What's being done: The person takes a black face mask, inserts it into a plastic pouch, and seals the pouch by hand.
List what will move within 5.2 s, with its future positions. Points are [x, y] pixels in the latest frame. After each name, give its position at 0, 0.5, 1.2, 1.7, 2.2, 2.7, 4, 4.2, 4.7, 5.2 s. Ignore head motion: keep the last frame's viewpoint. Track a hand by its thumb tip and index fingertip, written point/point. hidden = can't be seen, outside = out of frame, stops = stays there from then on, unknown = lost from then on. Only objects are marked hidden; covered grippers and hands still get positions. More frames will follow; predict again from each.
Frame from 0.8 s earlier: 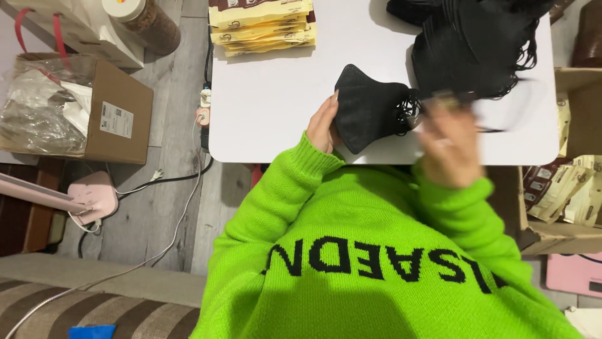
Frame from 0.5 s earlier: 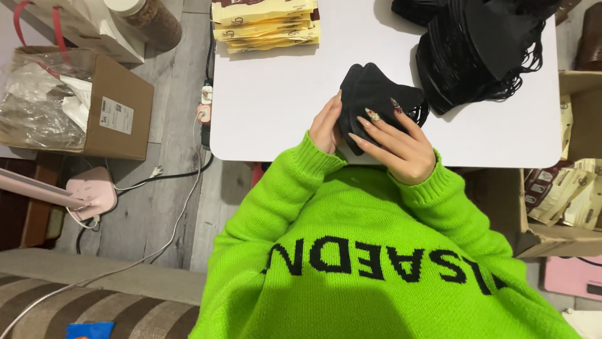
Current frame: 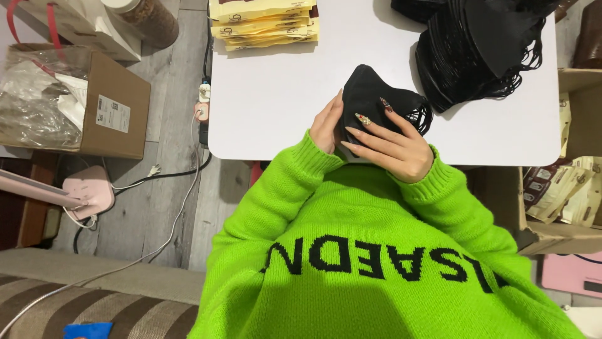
black face mask: [497, 31] [497, 31] [501, 31] [515, 33] [493, 81] [386, 102] [375, 109] stops
black face mask: hidden hidden hidden hidden hidden [502, 32] [502, 32] [506, 31] [520, 23] [470, 77]
left hand: [341, 104]/[347, 86] [343, 105]/[350, 87] [351, 108]/[358, 94] [351, 108]/[358, 95] [348, 109]/[352, 91] [346, 107]/[348, 87] [349, 108]/[353, 92] [349, 108]/[354, 92] [349, 107]/[355, 92] [344, 108]/[348, 90]
right hand: [362, 151]/[346, 146] [365, 153]/[345, 145] [491, 66]/[519, 39] [521, 60]/[539, 36] [466, 121]/[454, 118] [376, 149]/[371, 137] [488, 67]/[525, 36] [496, 65]/[527, 34] [518, 55]/[529, 35] [451, 123]/[437, 114]

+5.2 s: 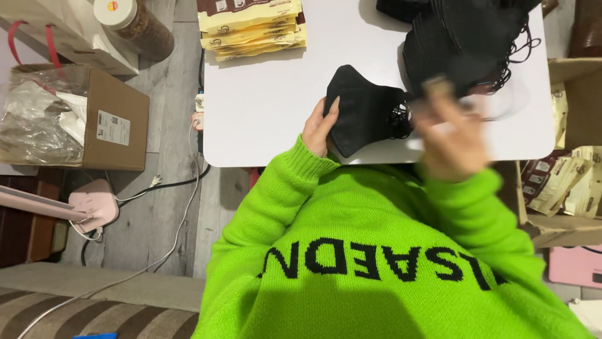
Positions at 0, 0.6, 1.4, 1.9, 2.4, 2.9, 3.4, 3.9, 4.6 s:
small stack of black face masks: [360, 111] [363, 113] [363, 112] [362, 112] [361, 110] [363, 115] [379, 127] [379, 130] [388, 128]
black face mask: [451, 75] [364, 106] [362, 111] [362, 111] [361, 109] hidden hidden hidden hidden
black face mask: hidden [478, 30] [478, 30] [490, 24] [493, 61] [365, 111] hidden hidden hidden
left hand: [335, 111]/[338, 93] [330, 104]/[336, 86] [340, 109]/[344, 95] [340, 108]/[344, 95] [337, 109]/[340, 93] [345, 114]/[341, 90] [377, 140]/[368, 109] [375, 137]/[371, 111] [372, 145]/[360, 120]
right hand: [437, 122]/[423, 113] [355, 151]/[340, 143] [449, 89]/[454, 86] [483, 54]/[496, 31] [472, 83]/[474, 72] [349, 163]/[348, 139] [383, 134]/[401, 98] [383, 142]/[409, 96] [396, 138]/[409, 118]

